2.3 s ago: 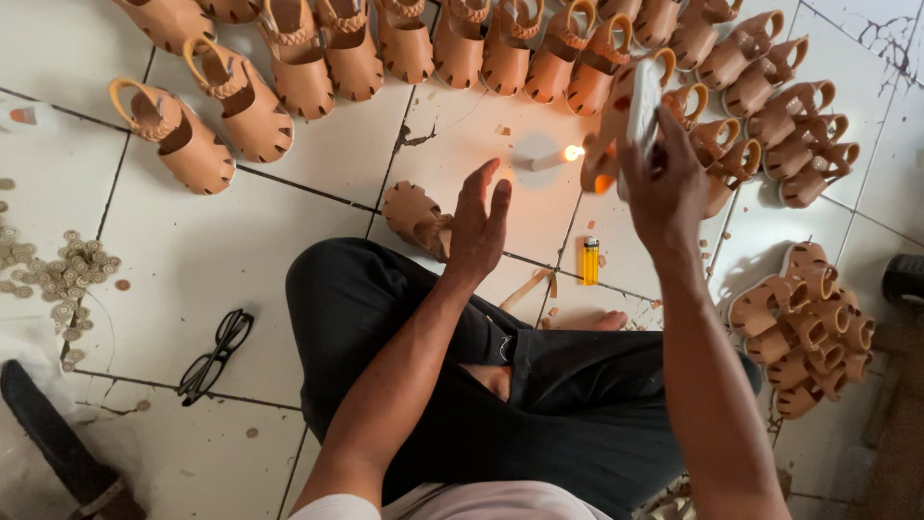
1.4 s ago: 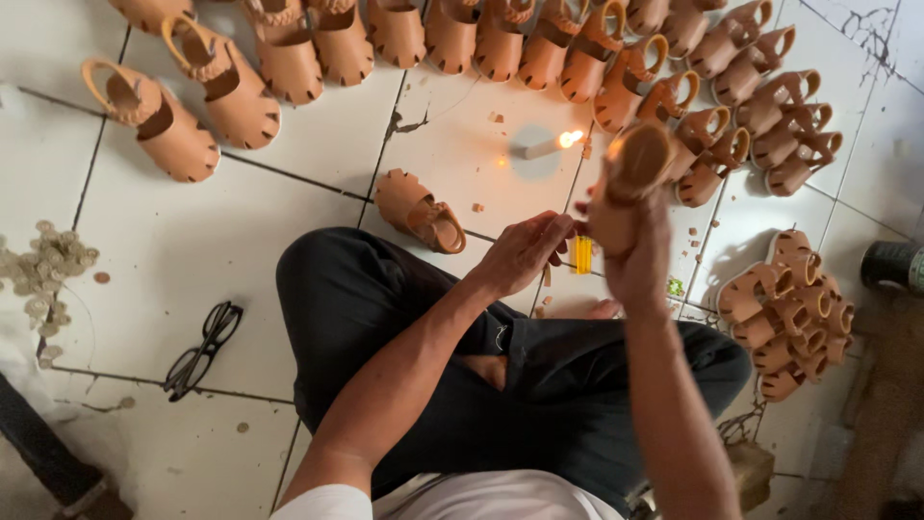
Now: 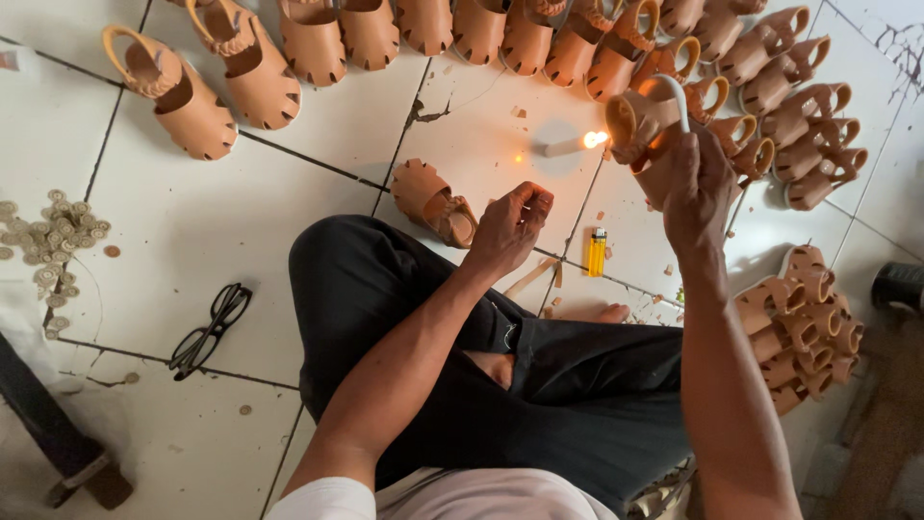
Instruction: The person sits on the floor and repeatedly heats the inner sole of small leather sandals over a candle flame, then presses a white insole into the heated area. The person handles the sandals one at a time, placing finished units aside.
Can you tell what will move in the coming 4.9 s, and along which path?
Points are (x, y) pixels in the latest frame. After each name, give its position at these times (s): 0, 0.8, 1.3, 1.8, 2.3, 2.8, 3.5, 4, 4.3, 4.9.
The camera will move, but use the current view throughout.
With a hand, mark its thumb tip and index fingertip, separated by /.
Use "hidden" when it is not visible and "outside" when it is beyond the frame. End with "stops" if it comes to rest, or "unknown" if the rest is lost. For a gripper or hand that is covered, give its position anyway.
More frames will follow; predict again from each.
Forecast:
small tan leather sandal with white sole: (650, 137) (573, 265) (592, 353) (590, 447) (585, 452) (582, 438) (578, 341) (585, 358) (592, 364) (576, 352)
left hand: (552, 196)/(548, 206) (565, 267)/(570, 223) (563, 301)/(617, 314) (560, 328)/(634, 402) (587, 363)/(638, 439) (581, 360)/(604, 397) (596, 345)/(559, 288) (584, 345)/(567, 292) (603, 360)/(579, 295) (549, 300)/(605, 303)
right hand: (689, 134)/(669, 121) (607, 272)/(611, 246) (728, 334)/(704, 289) (627, 451)/(625, 388) (629, 447)/(630, 396) (637, 405)/(643, 363) (612, 337)/(629, 327) (639, 379)/(670, 376) (622, 376)/(656, 377) (666, 385)/(656, 314)

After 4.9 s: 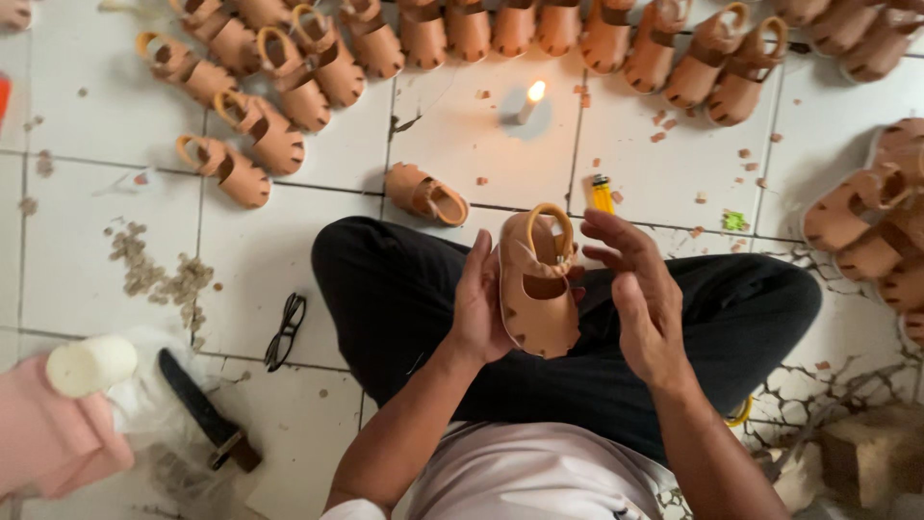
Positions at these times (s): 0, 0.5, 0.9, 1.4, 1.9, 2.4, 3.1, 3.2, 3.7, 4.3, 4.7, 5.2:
small tan leather sandal with white sole: (537, 282) (539, 253) (639, 173) stops
small tan leather sandal with white sole: (426, 194) (426, 194) (436, 199) (520, 216) (523, 289) (523, 298) (500, 294) (501, 294) (514, 297) (512, 277) (527, 330) (531, 347)
left hand: (485, 236)/(554, 229) (491, 222)/(533, 221) (435, 199)/(439, 192) (512, 213)/(517, 207) (471, 221)/(547, 229) (461, 239)/(526, 236) (436, 230)/(500, 237) (433, 234)/(494, 236) (456, 232)/(511, 237) (466, 226)/(520, 232) (465, 240)/(546, 270) (480, 251)/(554, 281)
right hand: (600, 284)/(594, 223) (536, 302)/(561, 254) (624, 198)/(656, 167) (552, 243)/(571, 212) (542, 288)/(552, 250) (541, 301)/(547, 272) (520, 281)/(539, 239) (525, 266)/(541, 246) (516, 291)/(525, 261) (549, 315)/(566, 309) (569, 346)/(584, 333) (562, 350)/(571, 336)

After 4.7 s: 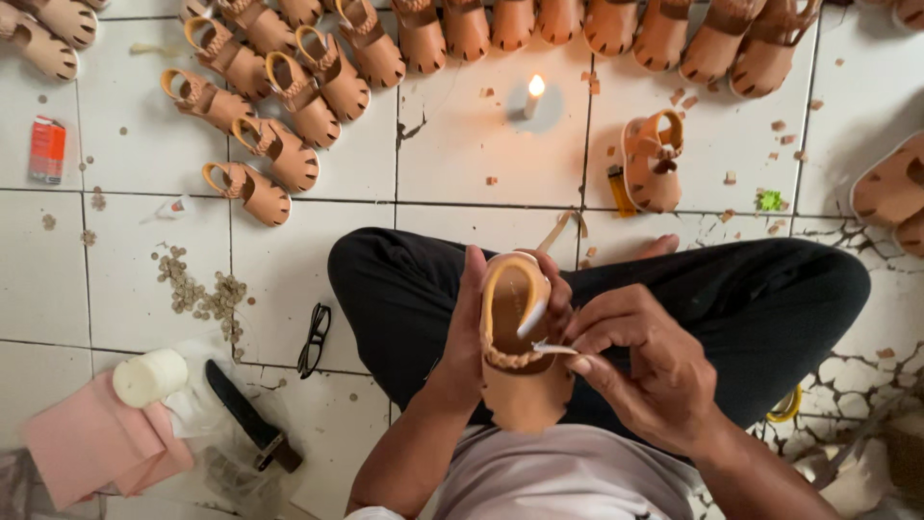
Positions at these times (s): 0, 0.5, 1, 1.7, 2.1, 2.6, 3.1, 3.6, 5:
small tan leather sandal with white sole: (521, 341) (525, 358) (525, 358) (532, 347) (548, 302) (639, 129) (579, 49) (581, 51) (603, 45)
left hand: (464, 248)/(547, 275) (481, 258)/(558, 285) (490, 258)/(562, 285) (506, 257)/(575, 281) (525, 262)/(570, 232) (484, 145)/(496, 119) (490, 133)/(494, 105) (491, 132)/(498, 104) (504, 133)/(504, 111)
right hand: (572, 354)/(587, 339) (564, 358)/(574, 342) (556, 340)/(573, 318) (609, 359)/(601, 297) (619, 293)/(564, 279) (669, 137)/(671, 100) (598, 41)/(607, 5) (600, 40)/(607, 8) (611, 94)/(620, 12)

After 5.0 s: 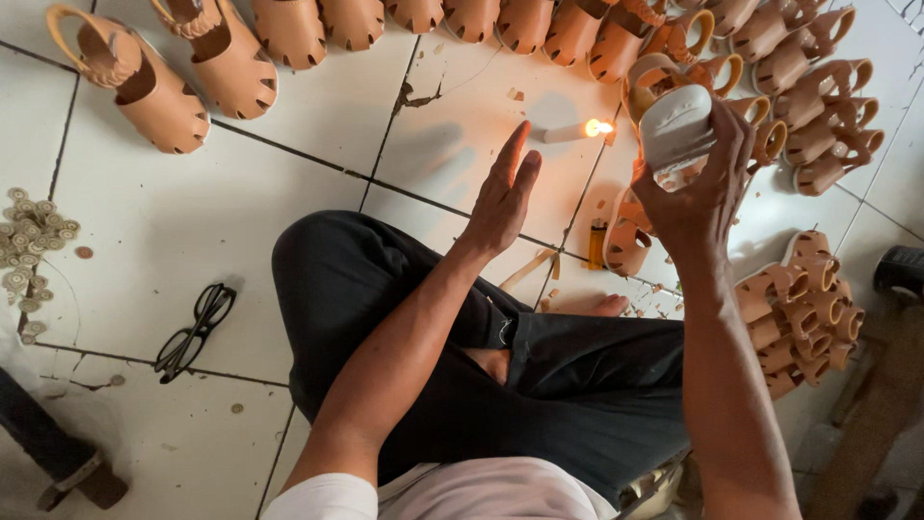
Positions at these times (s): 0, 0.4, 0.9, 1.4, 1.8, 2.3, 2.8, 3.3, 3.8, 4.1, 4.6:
small tan leather sandal with white sole: (668, 123) (658, 126) (649, 129) (598, 253) (601, 330) (613, 390) (652, 451) (654, 449) (654, 444) (641, 434) (623, 423)
left hand: (535, 157)/(524, 123) (535, 157)/(524, 124) (534, 158)/(522, 123) (588, 275)/(587, 228) (566, 303)/(594, 288) (604, 421)/(609, 332) outside/(654, 405) outside/(647, 404) (641, 518)/(653, 398) (633, 505)/(641, 387) (614, 487)/(624, 377)
right hand: (646, 167)/(708, 108) (642, 176)/(699, 115) (640, 175)/(689, 116) (609, 283)/(661, 233) (658, 318)/(637, 305) (635, 379)/(636, 336) (618, 442)/(652, 393) (608, 441)/(649, 389) (616, 422)/(657, 390) (609, 428)/(644, 396) (597, 432)/(626, 394)

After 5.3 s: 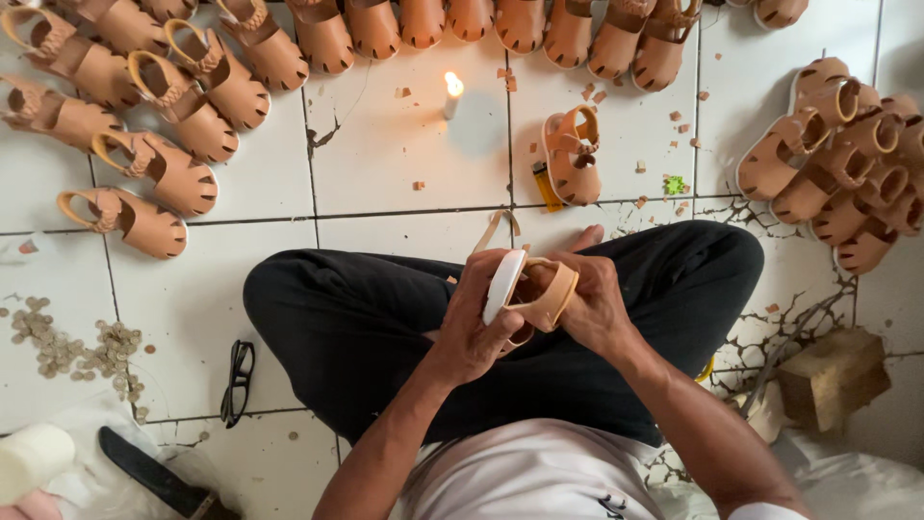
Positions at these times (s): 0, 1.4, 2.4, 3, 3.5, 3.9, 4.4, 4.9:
small tan leather sandal with white sole: (572, 156) (546, 299) (807, 129) (789, 142) stops
small tan leather sandal with white sole: (525, 295) (447, 354) (761, 120) (748, 116) stops
small tan leather sandal with white sole: outside outside outside outside outside outside (473, 217) (451, 250)
small tan leather sandal with white sole: (780, 12) (780, 12) (780, 12) (780, 12) outside (789, 0) (522, 192) (513, 232)
left hand: (516, 317)/(515, 257) (460, 301)/(501, 309) (371, 182)/(437, 199) (366, 185)/(439, 201) (371, 179)/(449, 192) (380, 182)/(444, 198) (418, 195)/(474, 176) (409, 207)/(467, 201)
right hand: (538, 273)/(536, 286) (530, 369)/(503, 347) (767, 86)/(799, 83) (786, 21)/outside outside outside (524, 213)/(516, 196) (547, 221)/(517, 205)

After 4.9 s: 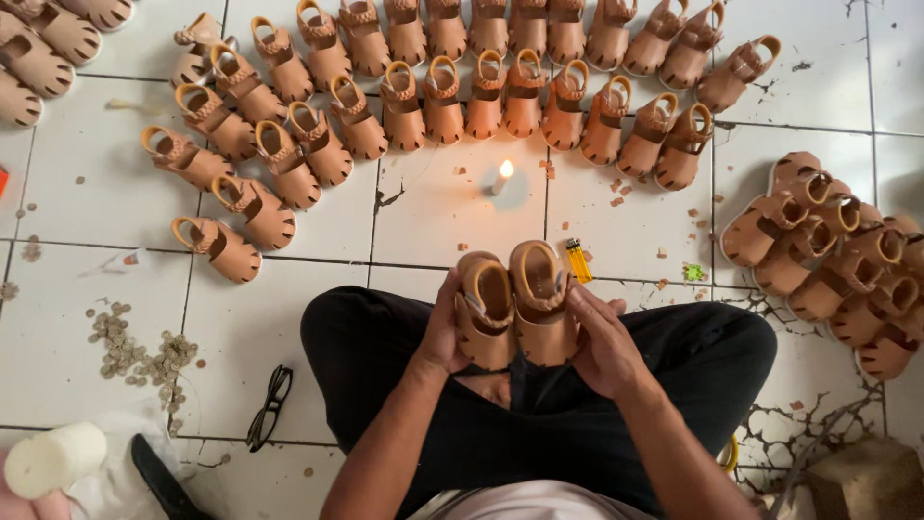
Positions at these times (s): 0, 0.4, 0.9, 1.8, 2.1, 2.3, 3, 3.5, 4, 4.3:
small tan leather sandal with white sole: (485, 311) (461, 272) (443, 256) (443, 254) (442, 254) (441, 254) (440, 254) (436, 253) (421, 250) (421, 250)
small tan leather sandal with white sole: (541, 303) (582, 279) (554, 145) (565, 150) (564, 156) (591, 149) (585, 138) (587, 147) (569, 173) (520, 268)
left hand: (454, 268)/(504, 269) (430, 229)/(465, 231) (409, 222)/(401, 214) (411, 222)/(407, 216) (415, 222)/(408, 217) (414, 222)/(408, 216) (419, 225)/(413, 218) (420, 224)/(413, 217) (462, 226)/(429, 209) (500, 290)/(511, 276)
right hand: (574, 293)/(548, 278) (609, 263)/(579, 247) (538, 139)/(550, 109) (537, 145)/(553, 116) (543, 154)/(556, 122) (561, 181)/(603, 103) (558, 172)/(559, 120) (565, 182)/(567, 132) (526, 212)/(560, 137) (513, 270)/(518, 228)

